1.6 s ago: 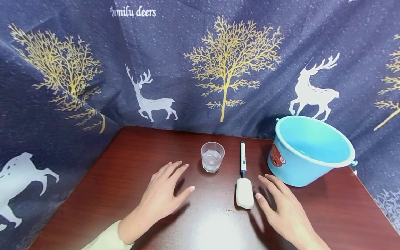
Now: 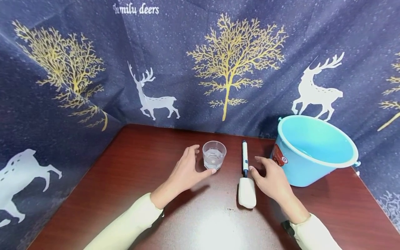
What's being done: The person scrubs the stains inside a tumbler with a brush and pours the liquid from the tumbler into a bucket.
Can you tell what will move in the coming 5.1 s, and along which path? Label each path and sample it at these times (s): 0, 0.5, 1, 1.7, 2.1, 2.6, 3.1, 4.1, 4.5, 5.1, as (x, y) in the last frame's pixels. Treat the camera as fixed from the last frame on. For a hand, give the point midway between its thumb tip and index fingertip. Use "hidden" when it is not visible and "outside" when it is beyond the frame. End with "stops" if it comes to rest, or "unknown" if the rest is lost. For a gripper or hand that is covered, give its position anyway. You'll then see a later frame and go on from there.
sponge brush with blue and white handle: (246, 173) (246, 173) (246, 173) (247, 172) (247, 172) (246, 170) (245, 165) (243, 144) (241, 136) (240, 122)
left hand: (206, 158) (211, 154) stops
right hand: (253, 162) (252, 156) (249, 154) (246, 162) (245, 161) (243, 157) (242, 150) (245, 129) (245, 122) (245, 113)

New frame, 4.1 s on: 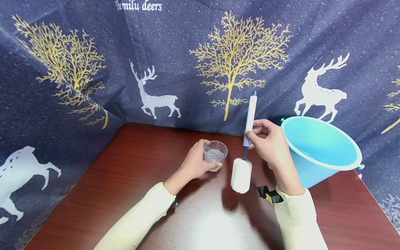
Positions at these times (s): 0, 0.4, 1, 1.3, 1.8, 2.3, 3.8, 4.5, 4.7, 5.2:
sponge brush with blue and white handle: (246, 145) (244, 136) (244, 122) (236, 122) (227, 126) (225, 128) stops
right hand: (247, 129) (248, 122) (248, 113) (238, 115) (227, 122) (225, 125) stops

